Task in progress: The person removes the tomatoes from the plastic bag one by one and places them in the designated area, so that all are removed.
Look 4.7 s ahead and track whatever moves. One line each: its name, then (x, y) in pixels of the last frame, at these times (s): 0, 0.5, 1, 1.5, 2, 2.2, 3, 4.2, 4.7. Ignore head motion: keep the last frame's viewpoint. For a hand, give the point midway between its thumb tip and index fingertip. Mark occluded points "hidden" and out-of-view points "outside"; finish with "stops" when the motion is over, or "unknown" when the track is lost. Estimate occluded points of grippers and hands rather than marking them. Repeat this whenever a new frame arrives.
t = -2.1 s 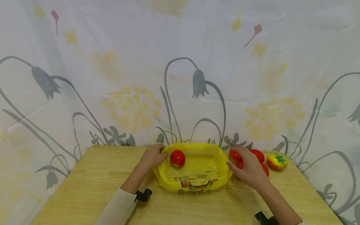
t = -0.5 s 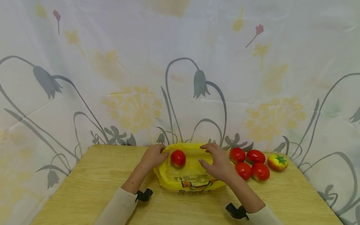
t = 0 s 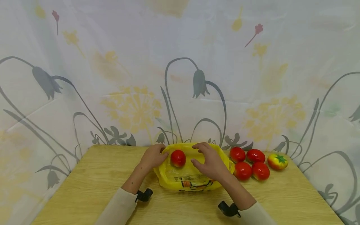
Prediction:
red tomato: (178, 159) (178, 159) (178, 159) (178, 159) (178, 159) (178, 160) (180, 160) (187, 160) (194, 162)
right hand: (193, 154) (186, 154) (180, 155) (177, 158) (178, 158) (178, 159) (179, 160) (185, 159) (193, 162)

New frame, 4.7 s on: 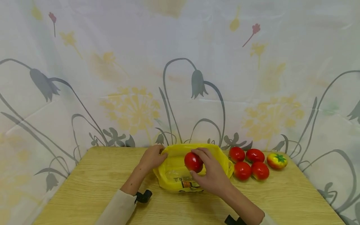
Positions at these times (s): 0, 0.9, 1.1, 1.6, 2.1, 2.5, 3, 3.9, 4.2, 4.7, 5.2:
red tomato: (193, 162) (208, 164) (211, 164) (220, 165) (229, 165) (234, 165) (239, 165) (256, 164) (260, 163) (269, 164) (278, 166)
right hand: (192, 162) (207, 163) (210, 163) (219, 163) (227, 164) (233, 165) (237, 164) (254, 163) (259, 161) (267, 162) (275, 162)

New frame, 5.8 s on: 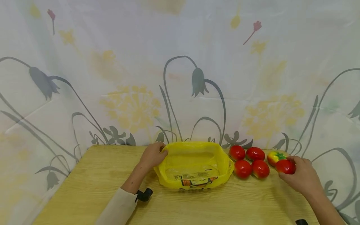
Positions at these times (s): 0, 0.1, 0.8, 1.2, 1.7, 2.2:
red tomato: (285, 167) (286, 168) (285, 171) (283, 172) stops

